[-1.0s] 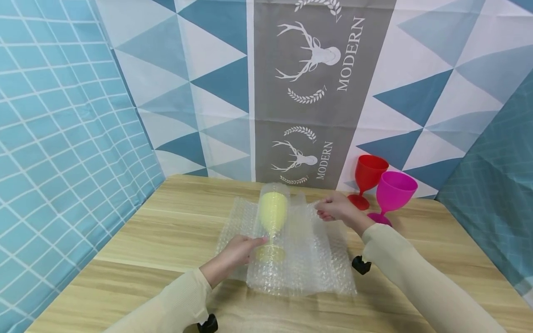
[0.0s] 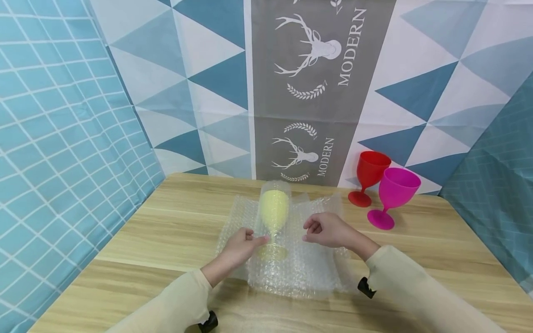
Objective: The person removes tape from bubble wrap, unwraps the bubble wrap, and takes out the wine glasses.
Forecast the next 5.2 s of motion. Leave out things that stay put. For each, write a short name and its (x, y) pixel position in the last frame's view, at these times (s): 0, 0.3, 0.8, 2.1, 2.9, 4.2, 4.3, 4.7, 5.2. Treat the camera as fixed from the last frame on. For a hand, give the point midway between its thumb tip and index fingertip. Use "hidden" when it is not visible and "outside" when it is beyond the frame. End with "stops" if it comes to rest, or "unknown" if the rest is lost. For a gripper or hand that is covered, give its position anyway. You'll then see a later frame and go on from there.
clear bubble wrap sheet: (288, 243) (290, 243) (290, 243) (287, 242) (288, 241) (288, 242) (287, 242) (283, 241) (275, 239)
left hand: (257, 238) (258, 228) (264, 230) (261, 243) (263, 244) (254, 234) (251, 231) (244, 230) (217, 230)
right hand: (301, 237) (305, 248) (309, 262) (311, 267) (310, 269) (311, 265) stops

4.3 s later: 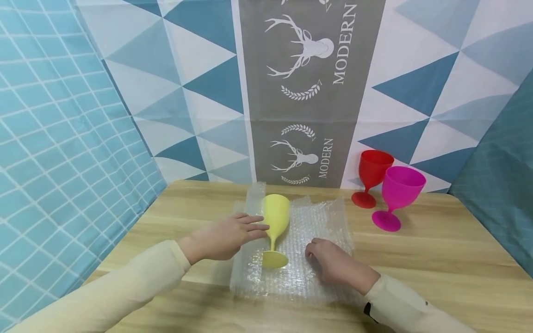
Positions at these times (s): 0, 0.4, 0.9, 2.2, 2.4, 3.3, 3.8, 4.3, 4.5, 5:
clear bubble wrap sheet: (285, 247) (281, 247) (273, 245) (269, 245) stops
left hand: (247, 237) (240, 235) (213, 236) (209, 252) (209, 250) (199, 242) stops
right hand: (311, 270) (312, 269) (312, 268) (309, 269) (307, 268) (310, 270) (310, 269) (310, 268) (309, 267) (308, 260)

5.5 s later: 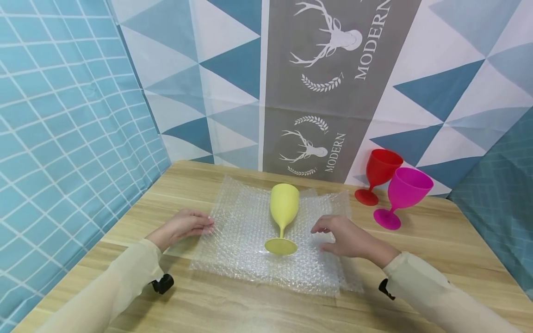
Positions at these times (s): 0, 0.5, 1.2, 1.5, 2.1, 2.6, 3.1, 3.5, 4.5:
right hand: (312, 243) (305, 223) (297, 206) (295, 203) (292, 187) (287, 188) (283, 192) (281, 194) (287, 188)

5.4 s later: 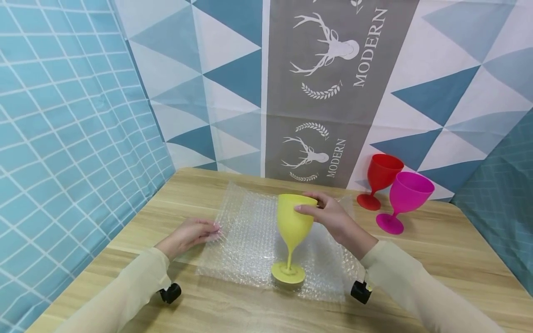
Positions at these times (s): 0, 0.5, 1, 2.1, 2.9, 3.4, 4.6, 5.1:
yellow plastic wine glass: (293, 230) (297, 234) (297, 239) (301, 248) (316, 249) (330, 245) (388, 221) (398, 216)
right hand: (296, 202) (301, 208) (300, 217) (299, 228) (315, 231) (333, 226) (400, 207) (409, 202)

